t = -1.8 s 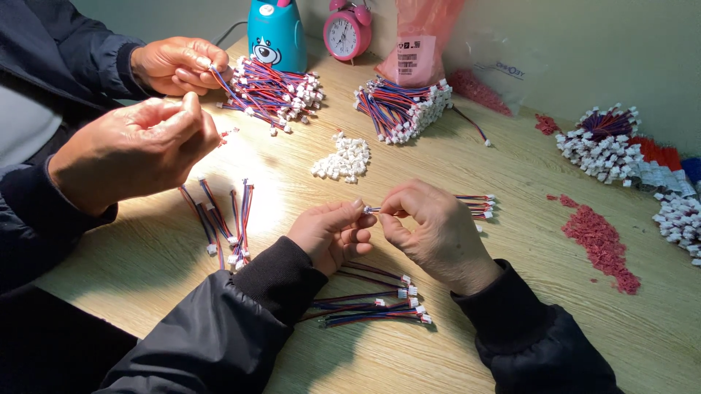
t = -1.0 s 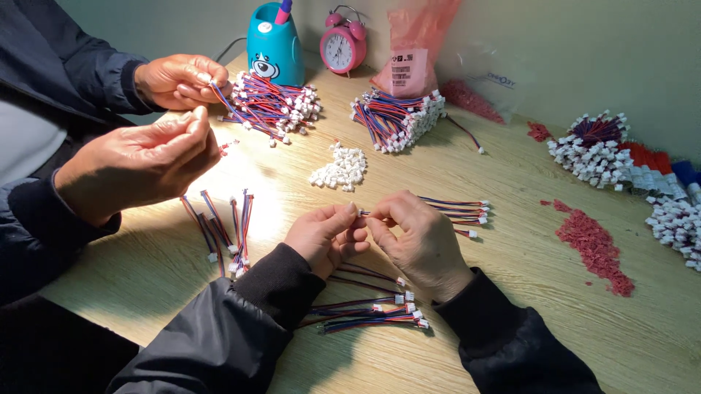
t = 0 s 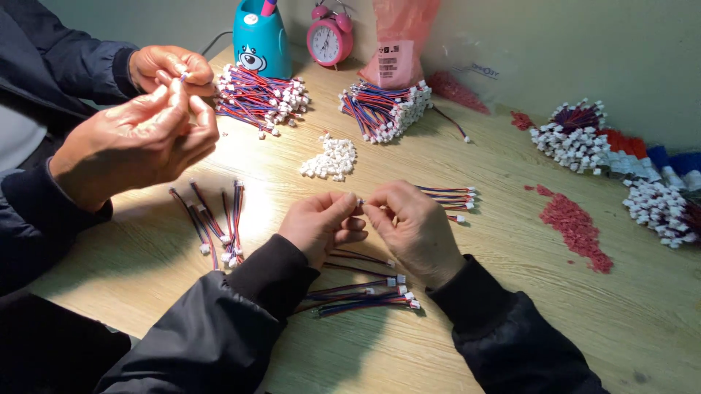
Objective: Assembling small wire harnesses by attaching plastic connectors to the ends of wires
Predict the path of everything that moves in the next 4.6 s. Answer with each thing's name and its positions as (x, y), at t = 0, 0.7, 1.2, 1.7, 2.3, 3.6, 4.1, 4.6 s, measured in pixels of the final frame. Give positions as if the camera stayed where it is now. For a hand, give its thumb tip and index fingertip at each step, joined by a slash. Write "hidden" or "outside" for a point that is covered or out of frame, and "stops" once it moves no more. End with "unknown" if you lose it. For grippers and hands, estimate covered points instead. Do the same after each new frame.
bunch of wire harnesses with white connectors: (445, 198) (430, 202) (309, 233) (240, 227) (240, 227) hidden hidden hidden
bunch of red and blue wires: (359, 292) (364, 297) (378, 310) (371, 297) (364, 275) stops
red and blue wire harness: hidden hidden hidden hidden (374, 259) (397, 202) (370, 210) (366, 198)
left hand: (354, 198)/(357, 203) (349, 278)/(340, 249) (368, 307)/(370, 300) (361, 298)/(362, 290) (348, 278)/(351, 266) (379, 204)/(382, 210) (359, 208)/(360, 210) (364, 203)/(363, 199)
right hand: (368, 207)/(368, 208) (430, 211)/(433, 188) (327, 242)/(313, 231) (287, 196)/(288, 182) (399, 263)/(397, 258) (411, 205)/(398, 181) (378, 198)/(376, 195) (374, 197)/(372, 202)

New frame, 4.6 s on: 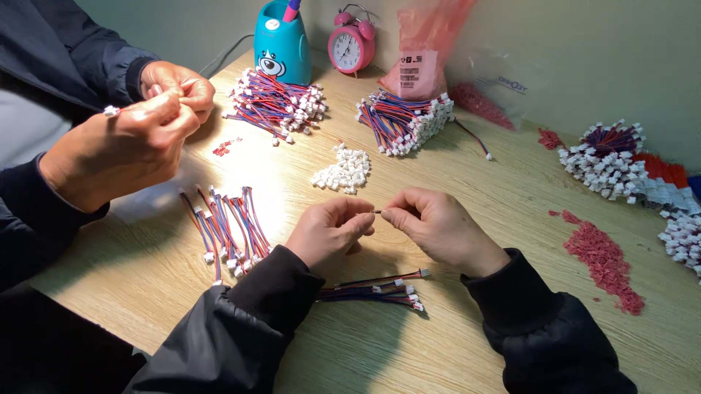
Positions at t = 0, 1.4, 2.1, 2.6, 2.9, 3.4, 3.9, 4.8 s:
left hand: (376, 217)/(375, 212) (342, 209)/(352, 191) (342, 198)/(343, 198) (355, 202)/(352, 195) (361, 207)/(361, 196) (365, 217)/(368, 206) stops

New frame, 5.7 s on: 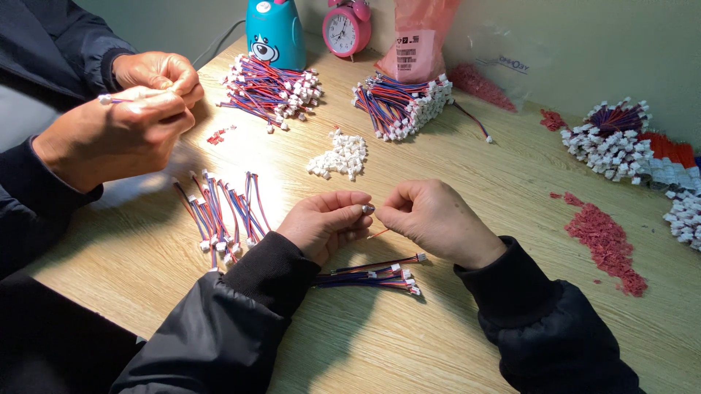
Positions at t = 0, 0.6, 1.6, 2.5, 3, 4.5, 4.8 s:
red and blue wire harness: (376, 213) (375, 211) (375, 210) (369, 214) (369, 201) (368, 202) (368, 188)
small white plastic connector: (366, 209) (363, 205) (365, 206) (364, 210) (358, 199) (361, 202) (315, 189)
left hand: (363, 210)/(367, 199) (358, 205)/(363, 197) (361, 207)/(365, 198) (362, 207)/(366, 197) (355, 200)/(360, 192) (357, 202)/(360, 194) (334, 184)/(335, 171)
right hand: (380, 216)/(383, 218) (382, 212)/(385, 215) (378, 216)/(383, 217) (374, 210)/(374, 213) (370, 207)/(368, 205) (370, 202)/(376, 210) (376, 196)/(376, 191)

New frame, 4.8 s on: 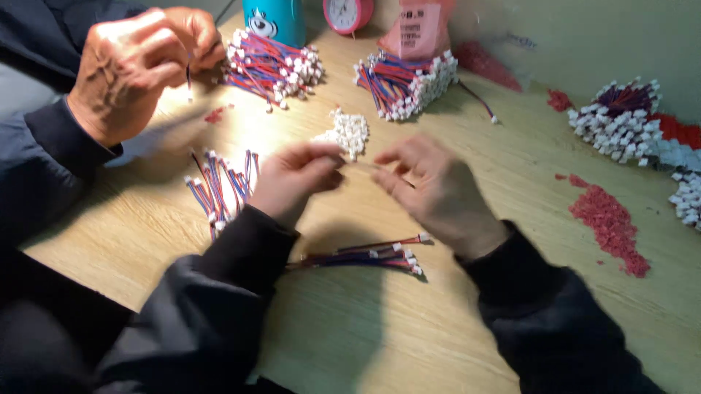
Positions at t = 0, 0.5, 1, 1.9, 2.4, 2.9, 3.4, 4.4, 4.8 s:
red and blue wire harness: (370, 166) (273, 178) (262, 171) stops
small white plastic connector: (315, 169) (235, 147) hidden hidden hidden hidden hidden hidden hidden
red and blue wire harness: (386, 243) (384, 247) (419, 208) (377, 190) (374, 178) (376, 177) (390, 162) (377, 177) (373, 184)
left hand: (335, 164)/(336, 150) (229, 149)/(235, 139) (419, 213)/(419, 199) (369, 189)/(368, 190) (367, 182)/(365, 179) (364, 176)/(366, 175) (303, 149)/(304, 143) (342, 165)/(342, 160) (364, 183)/(365, 176)
right hand: (378, 174)/(379, 169) (414, 244)/(421, 239) (415, 220)/(414, 207) (382, 189)/(382, 186) (384, 183)/(384, 189) (380, 178)/(377, 172) (396, 167)/(394, 169) (387, 184)/(387, 185) (381, 191)/(380, 192)

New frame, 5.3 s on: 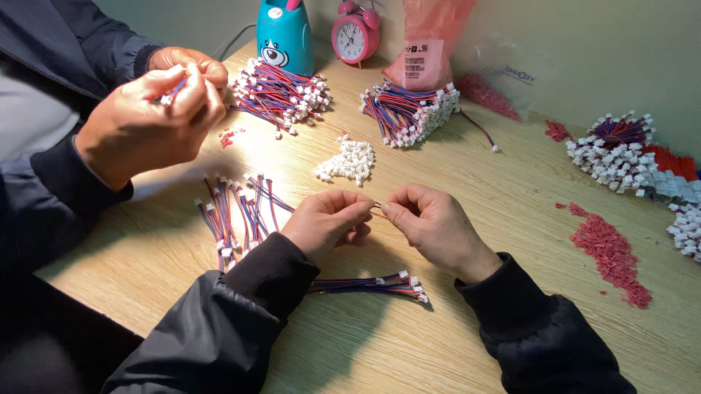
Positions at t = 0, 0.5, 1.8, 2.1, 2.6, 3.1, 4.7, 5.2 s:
red and blue wire harness: (379, 208) (380, 211) (382, 220) (382, 221) (381, 221) (381, 225) (378, 228) hidden
right hand: (386, 210)/(385, 213) (386, 213)/(389, 215) (389, 218)/(393, 223) (389, 221)/(394, 227) (390, 218)/(389, 223) (388, 221)/(392, 228) (383, 218)/(385, 225) (196, 247)/(193, 250)

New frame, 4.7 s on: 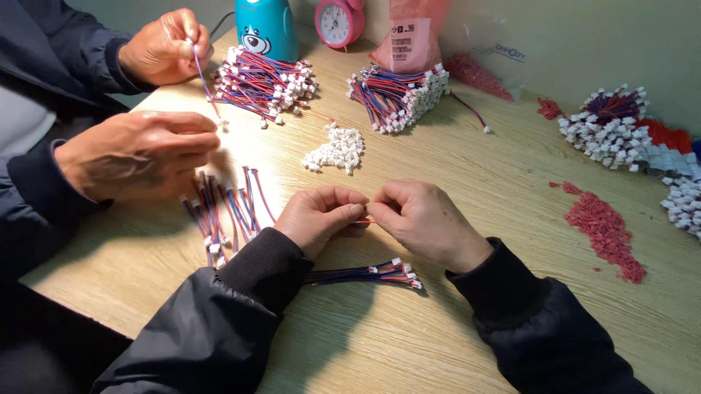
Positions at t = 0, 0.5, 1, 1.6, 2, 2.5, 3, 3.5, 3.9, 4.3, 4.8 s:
red and blue wire harness: (368, 217) hidden hidden (353, 206) stops
right hand: (372, 206)/(374, 213) (181, 245)/(177, 248) (80, 280)/(98, 282) (356, 214)/(365, 218) (360, 211)/(371, 219) (359, 213)/(369, 220) (359, 209)/(368, 217) stops

